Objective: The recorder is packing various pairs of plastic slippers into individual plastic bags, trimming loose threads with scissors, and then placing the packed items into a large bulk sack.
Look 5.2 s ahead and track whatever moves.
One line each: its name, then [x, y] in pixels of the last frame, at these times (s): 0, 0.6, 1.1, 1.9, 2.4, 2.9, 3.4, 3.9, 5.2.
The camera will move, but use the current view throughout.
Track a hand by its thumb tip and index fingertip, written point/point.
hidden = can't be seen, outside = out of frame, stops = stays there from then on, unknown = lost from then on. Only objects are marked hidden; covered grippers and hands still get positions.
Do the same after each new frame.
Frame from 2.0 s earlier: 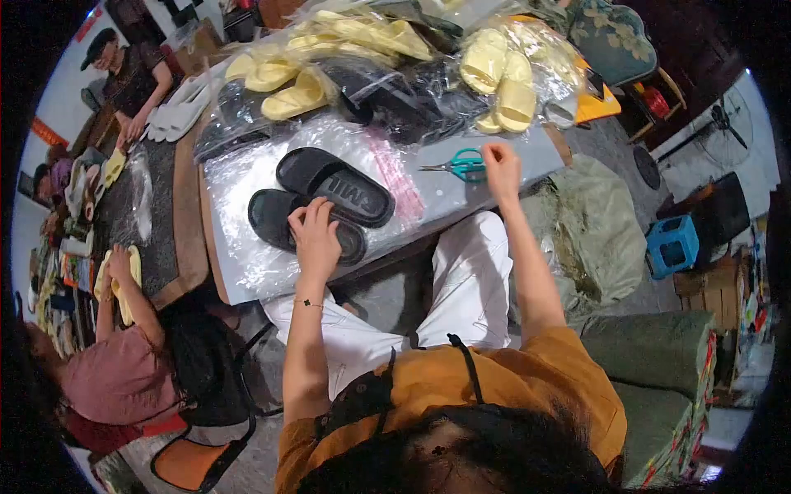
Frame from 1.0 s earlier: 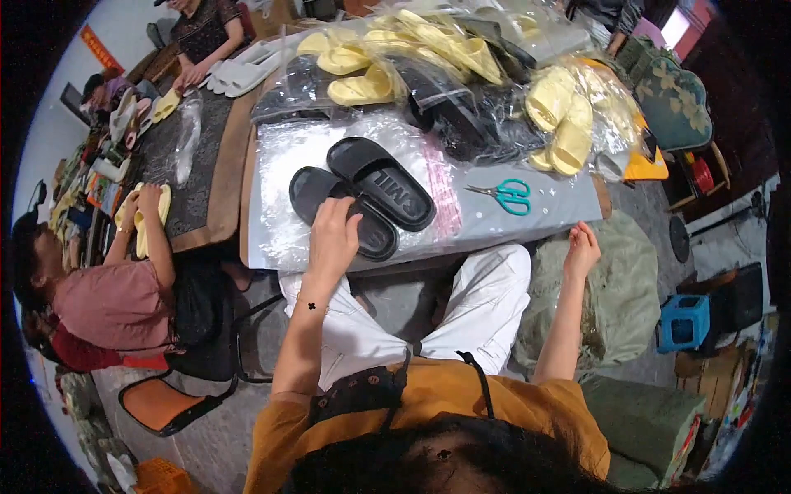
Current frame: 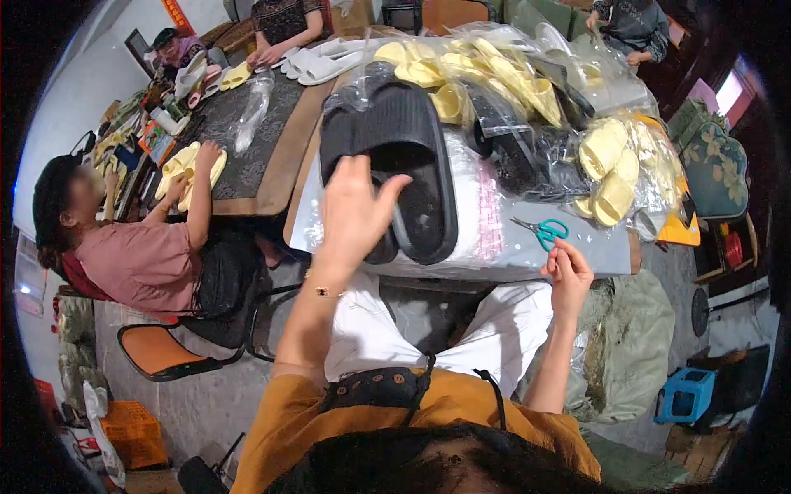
pair of black slippers with lettered insoles: [389, 173] [248, 154] [156, 232] stops
left hand: [404, 180]/[370, 174] [244, 145]/[232, 137] [353, 165]/[355, 157] [385, 233]/[387, 229] [383, 229]/[382, 223] [373, 248]/[376, 250] [381, 263]/[384, 270] [388, 239]/[391, 254] [400, 273]/[390, 255]
right hand: [562, 250]/[558, 240] [540, 244]/[538, 246] [474, 208]/[473, 214] [400, 230]/[401, 233] [403, 229]/[395, 216] [389, 254]/[385, 244] [399, 269]/[398, 263] [396, 236]/[398, 249] [413, 264]/[421, 278]

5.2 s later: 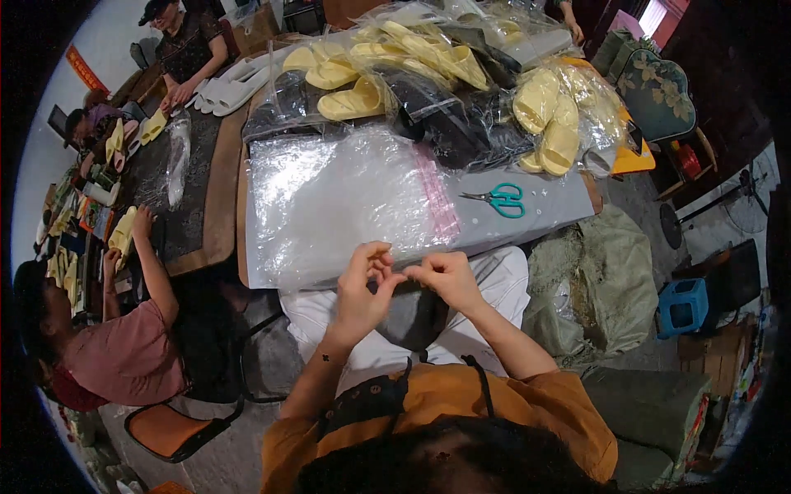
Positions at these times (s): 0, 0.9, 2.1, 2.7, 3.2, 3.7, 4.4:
pair of black ribbed slippers: [436, 119] [436, 119] [291, 177] [321, 223] [317, 223] stops
clear plastic bag: [436, 116] [436, 116] [276, 185] [309, 239] [299, 234] stops
left hand: [400, 273]/[390, 255] [338, 276]/[328, 254] [353, 280]/[337, 246] [345, 315]/[331, 281] [230, 203]/[227, 202] [241, 208]/[232, 214] [236, 210]/[232, 222]
right hand: [413, 264]/[421, 279] [410, 211]/[404, 172] [373, 150]/[339, 147] [393, 254]/[384, 242] [356, 242]/[345, 227] [328, 228]/[314, 205] [287, 231]/[295, 223]

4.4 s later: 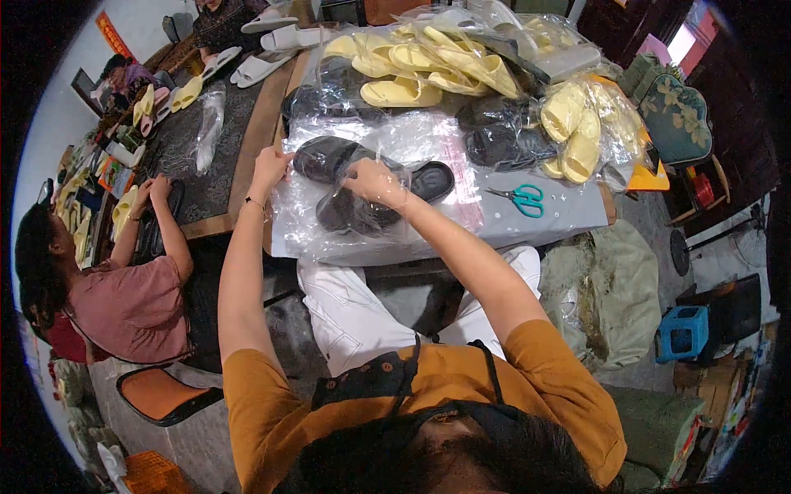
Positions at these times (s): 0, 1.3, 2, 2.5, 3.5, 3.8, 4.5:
pair of black ribbed slippers: [368, 184] [376, 179] [554, 145] [385, 173] [377, 189] stops
teal-handled scissors: [522, 199] [522, 199] [522, 199] [522, 199] [520, 198] [515, 210] [451, 246]
clear plastic bag: [352, 188] [373, 188] [380, 176] [374, 205] [379, 186] stops
left hand: [292, 153]/[285, 164] [303, 184]/[305, 164] [303, 190]/[295, 170] [312, 192]/[307, 174] [370, 217]/[363, 200] [361, 228]/[354, 209] [339, 226]/[340, 210]
right hand: [341, 185]/[350, 180] [360, 165]/[365, 164] [581, 135]/[574, 134] [386, 152]/[390, 146] [533, 212]/[528, 196] [529, 225]/[529, 205] [451, 259]/[425, 241]

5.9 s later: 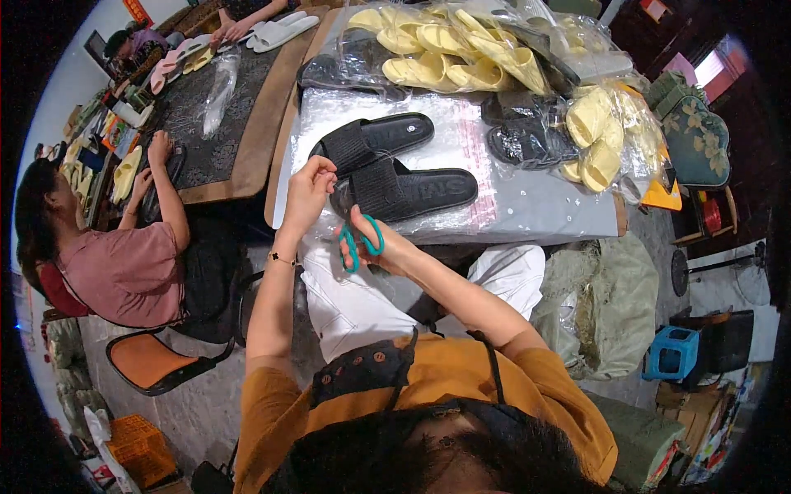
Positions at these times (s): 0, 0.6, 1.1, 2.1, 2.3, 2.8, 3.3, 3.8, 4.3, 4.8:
pair of black ribbed slippers: [387, 167] [387, 167] [387, 167] [380, 168] [382, 160] [398, 132] [498, 110] [271, 144] [243, 143] [243, 143]
teal-handled scissors: [357, 232] [456, 214] [529, 194] [533, 200] stops
thin clear plastic tie: [337, 180] [313, 177] [217, 260] hidden hidden hidden hidden hidden hidden hidden
left hand: [329, 174]/[333, 171] [307, 173]/[306, 170] [194, 263]/[194, 270] [337, 215]/[321, 201] [330, 233]/[313, 219] [360, 231]/[355, 201] [402, 237]/[401, 183] [400, 263]/[397, 209] [342, 249]/[333, 201] [320, 186]/[312, 148]
right hand: [356, 205]/[337, 237] [447, 215]/[459, 189] [532, 199]/[535, 179] [389, 161]/[370, 150] [387, 148]/[378, 137] [426, 106]/[424, 91] [516, 91]/[512, 79] [259, 105]/[265, 101] [291, 175]/[280, 151] [406, 175]/[404, 143]

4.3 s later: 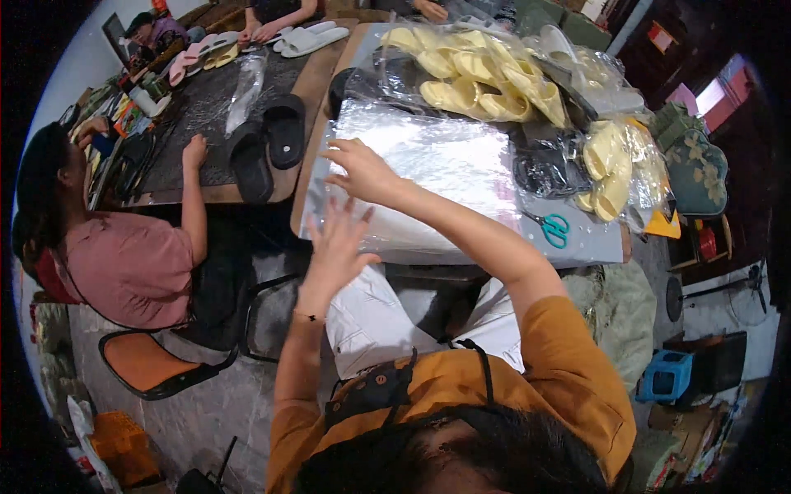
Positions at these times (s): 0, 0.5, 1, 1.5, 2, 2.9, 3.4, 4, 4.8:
clear plastic bag: [420, 175] [428, 181] [424, 183] [426, 187] [428, 189] [404, 188] [420, 182] [423, 184] [434, 183]
left hand: [376, 262]/[373, 212] [358, 196]/[353, 156] [346, 125]/[338, 119] [357, 118]/[334, 129] [360, 131]/[341, 139] [348, 121]/[331, 121] [342, 162]/[333, 142] [347, 170]/[333, 153] [378, 195]/[379, 165]
right hand: [330, 180]/[322, 154] [440, 195]/[441, 163] [425, 201]/[417, 171] [414, 179]/[412, 150] [434, 158]/[431, 138] [464, 141]/[470, 126] [436, 186]/[438, 158] [440, 184]/[441, 159] [446, 205]/[449, 176]

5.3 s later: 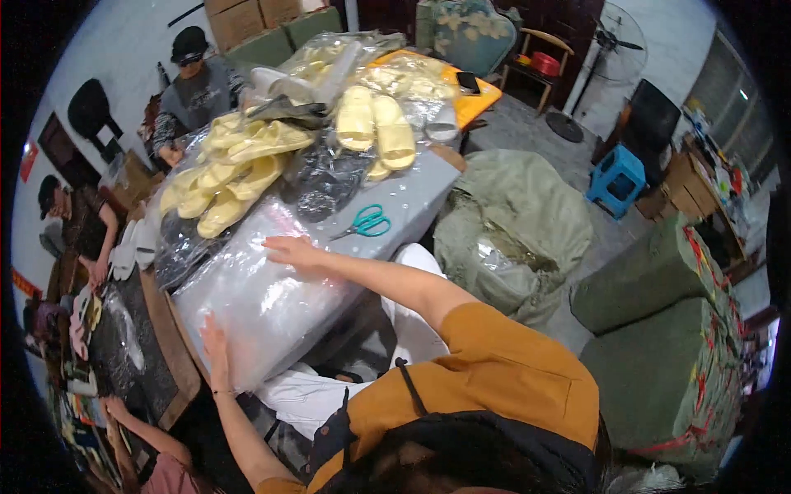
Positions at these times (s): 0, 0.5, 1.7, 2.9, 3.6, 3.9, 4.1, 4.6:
bagged pair of yellow slippers: [266, 140] [266, 140] [265, 133] [294, 177] [298, 168] [302, 174] [315, 167] [315, 159]
left hand: [225, 341]/[213, 323] [250, 340]/[232, 320] [262, 343]/[242, 325] [249, 326]/[231, 304] [269, 326]/[255, 301] [275, 328]/[256, 306] [283, 325]/[263, 301] [283, 321]/[262, 299]
right hand: [266, 275]/[259, 255] [300, 175]/[297, 157] [302, 103]/[304, 99] [324, 206]/[320, 199] [305, 197]/[313, 176] [294, 183]/[303, 161] [302, 166]/[307, 160] [299, 152]/[313, 148]

